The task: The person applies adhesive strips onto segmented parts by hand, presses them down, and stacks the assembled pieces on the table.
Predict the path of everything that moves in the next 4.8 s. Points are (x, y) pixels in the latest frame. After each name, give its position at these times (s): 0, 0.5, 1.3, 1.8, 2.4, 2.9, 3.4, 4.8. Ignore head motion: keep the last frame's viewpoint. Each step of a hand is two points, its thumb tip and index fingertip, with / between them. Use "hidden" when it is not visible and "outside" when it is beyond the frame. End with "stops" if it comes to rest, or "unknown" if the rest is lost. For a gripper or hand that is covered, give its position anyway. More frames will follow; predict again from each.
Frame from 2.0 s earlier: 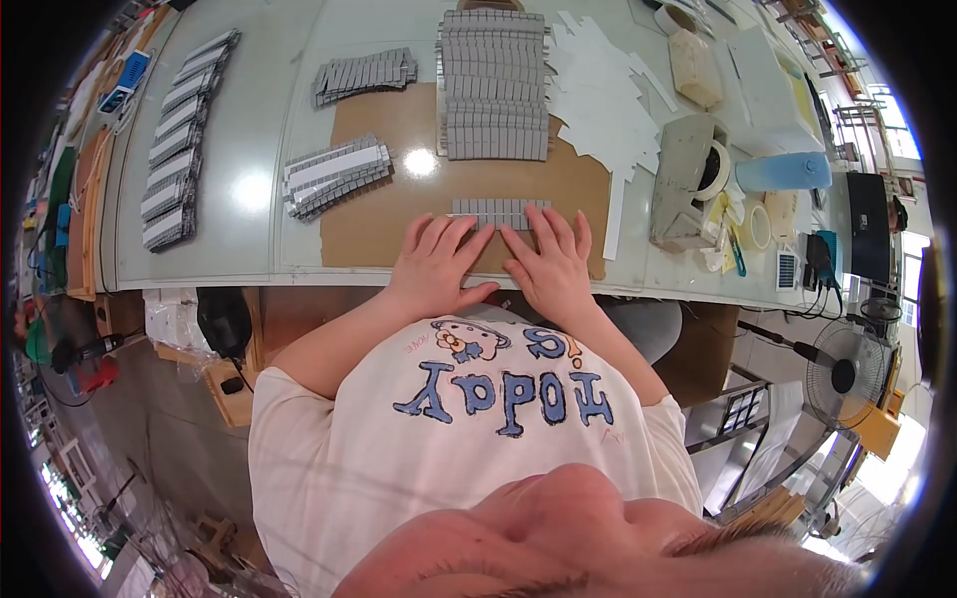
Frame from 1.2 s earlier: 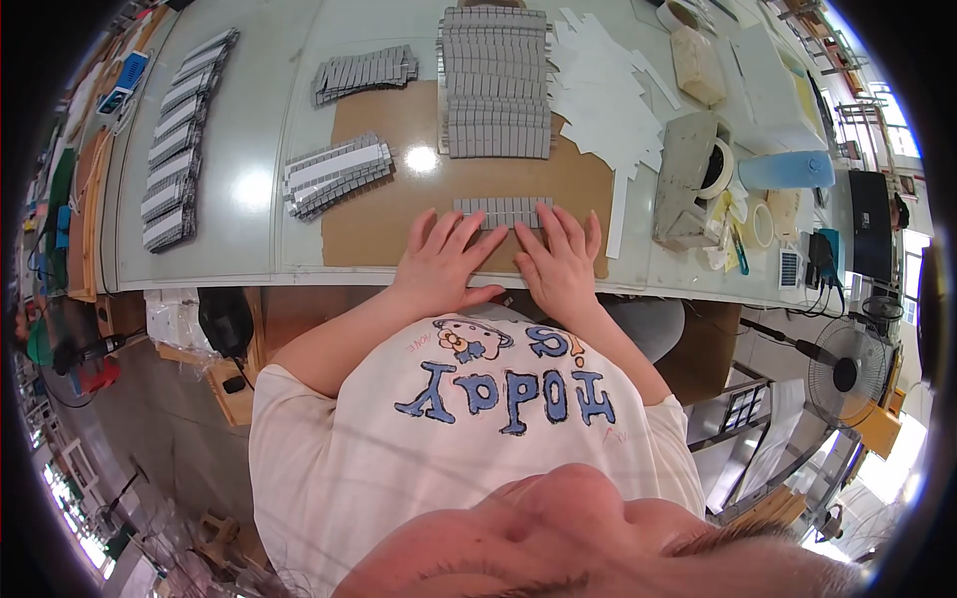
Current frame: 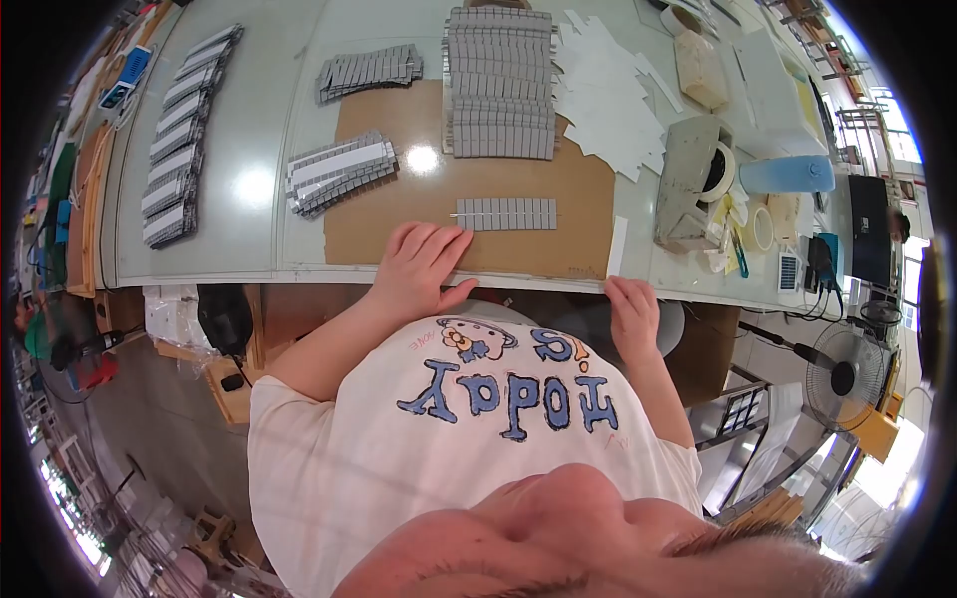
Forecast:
white paper strip: (618, 248) (499, 219) (501, 214) stops
small piece of clear tape: hidden hidden hidden hidden (716, 263) (514, 278) (524, 237) hidden
left hand: (468, 281)/(467, 236) (470, 281)/(465, 235) (469, 280)/(467, 234) (470, 278)/(467, 234) (464, 278)/(465, 237) (507, 280)/(506, 253) (501, 240)/(497, 241) (445, 234)/(425, 231)
right hand: (612, 297)/(607, 278) (549, 210)/(549, 202) (543, 205)/(544, 201) (663, 236)/(672, 229) (724, 259)/(723, 258) (534, 284)/(543, 284) (541, 238)/(541, 238) (548, 257)/(559, 223)

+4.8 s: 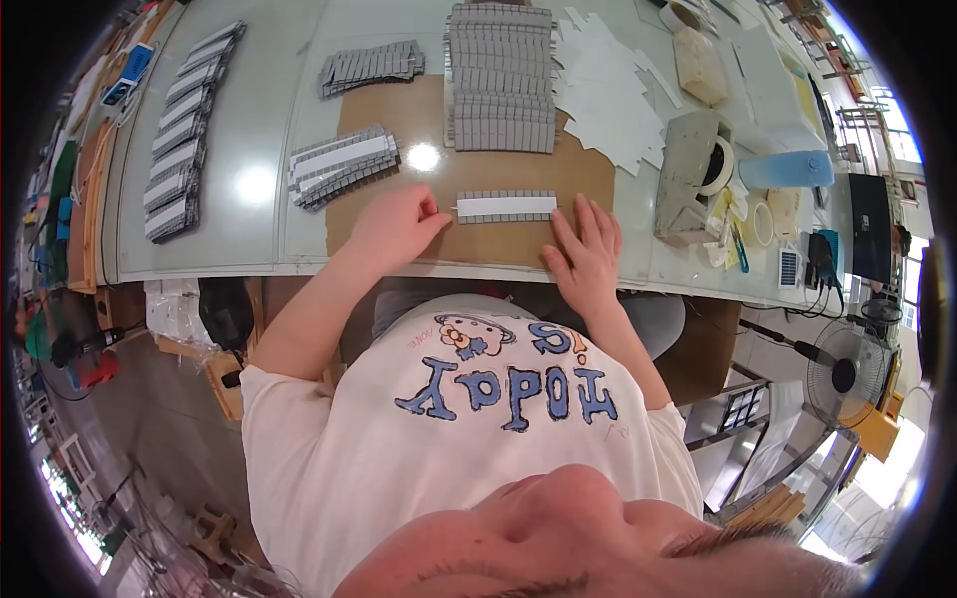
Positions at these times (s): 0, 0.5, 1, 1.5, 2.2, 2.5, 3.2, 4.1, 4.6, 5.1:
grey segmented strip: (507, 206) (507, 206) (507, 206) (507, 206) (507, 206) (507, 206) (487, 222) (489, 241) (492, 244) (509, 246)
white paper strip: (507, 206) (507, 206) (507, 206) (507, 206) (507, 206) (507, 206) (487, 222) (489, 241) (492, 244) (509, 246)
small piece of clear tape: hidden hidden (725, 235) (500, 229) (475, 224) hidden hidden hidden hidden hidden
left hand: (446, 225)/(427, 223) (467, 265)/(469, 229) (465, 261)/(453, 240) (463, 260)/(452, 239) (459, 256)/(462, 224) (462, 258)/(463, 225) (433, 281)/(434, 272) (432, 272)/(433, 266) (419, 263)/(426, 256) (426, 266)/(427, 258)
right hand: (549, 249)/(560, 215) (716, 219)/(715, 219) (712, 240)/(722, 233) (521, 235)/(509, 224) (497, 233)/(476, 225) (488, 242)/(488, 211) (512, 253)/(514, 232) (516, 271)/(524, 248) (516, 273)/(525, 246) (527, 272)/(530, 235)

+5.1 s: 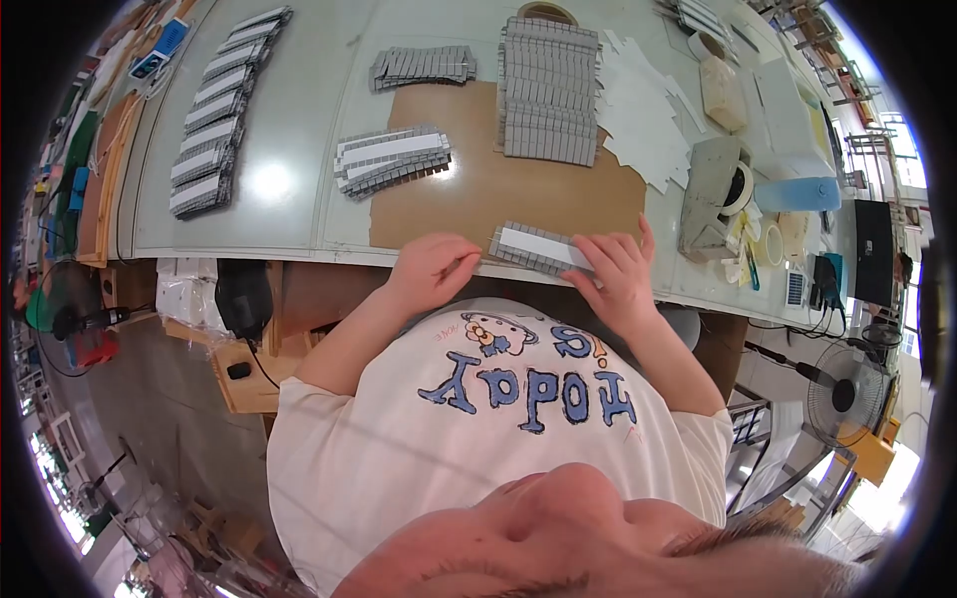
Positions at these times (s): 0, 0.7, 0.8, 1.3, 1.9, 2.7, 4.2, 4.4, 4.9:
grey segmented strip: (550, 250) (393, 149) stops
grey segmented strip: (526, 259) (540, 256) (539, 250) (534, 225) stops
white paper strip: (550, 250) (393, 149) stops
white paper strip: hidden hidden hidden (645, 182) (640, 253) (548, 289) (530, 225) stops
left hand: (474, 262)/(476, 254) (497, 284)/(507, 253) (498, 282)/(507, 250) (494, 271)/(500, 244) (501, 268)/(507, 240) (532, 274)/(538, 242) (489, 266)/(497, 241) stops
right hand: (569, 274)/(578, 239) (431, 167)/(426, 132) (468, 171)/(471, 138) (617, 219)/(632, 192) (656, 279)/(657, 276) (557, 262)/(562, 260) (572, 219)/(573, 214) (571, 219)/(572, 214) (634, 239)/(641, 228)

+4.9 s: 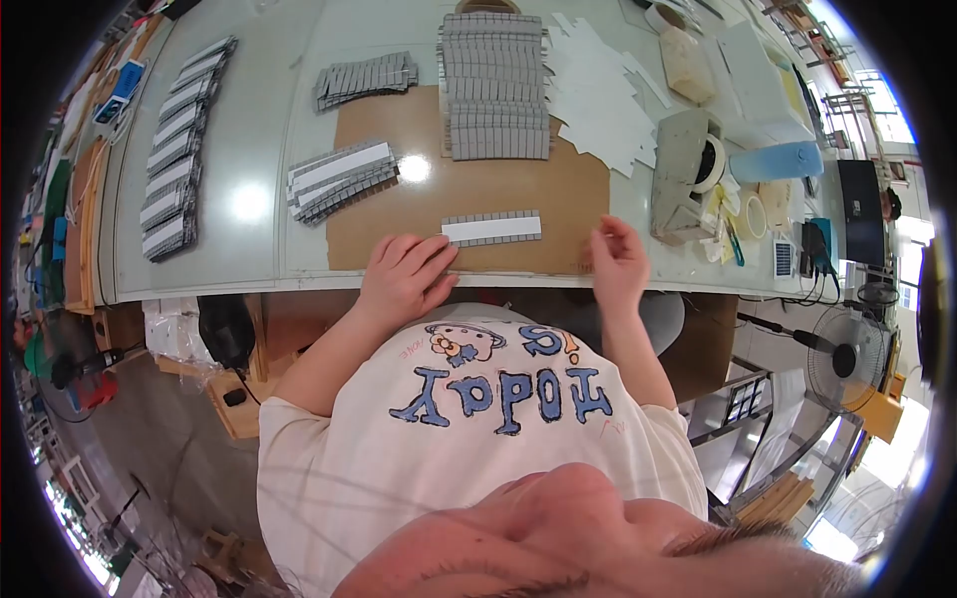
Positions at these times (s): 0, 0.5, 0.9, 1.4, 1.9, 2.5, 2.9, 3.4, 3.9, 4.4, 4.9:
small piece of clear tape: hidden hidden (675, 272) (487, 276) (509, 245) (502, 242) (502, 242) (504, 235) hidden hidden hidden
left hand: (449, 276)/(452, 252) (447, 278)/(454, 251) (445, 280)/(452, 254) (482, 290)/(476, 280) (480, 258)/(483, 251) (471, 278)/(492, 246) (471, 278)/(493, 245) (482, 240)/(478, 224) (481, 240)/(467, 230) (473, 240)/(456, 233) (446, 282)/(446, 243)
right hand: (598, 231)/(605, 218) (709, 195)/(705, 196) (677, 273)/(677, 277) (501, 286)/(497, 273) (530, 246)/(530, 246) (510, 267)/(513, 261) (510, 265)/(513, 261) (527, 235)/(535, 238) (527, 238)/(535, 227) (532, 263)/(540, 237) (505, 269)/(507, 236)

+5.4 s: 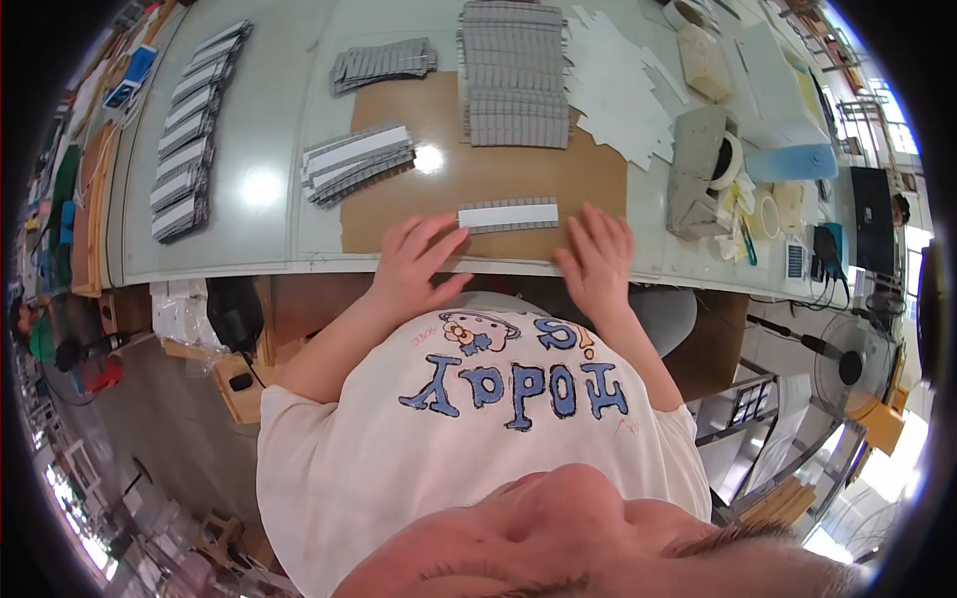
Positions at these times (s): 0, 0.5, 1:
grey segmented strip: (508, 215) (434, 246) (366, 158)
white paper strip: (508, 215) (434, 246) (366, 158)
left hand: (462, 276)/(462, 237) (403, 270)/(411, 276) (318, 176)/(307, 195)
right hand: (556, 253)/(568, 223) (550, 191)/(549, 177) (580, 146)/(576, 137)

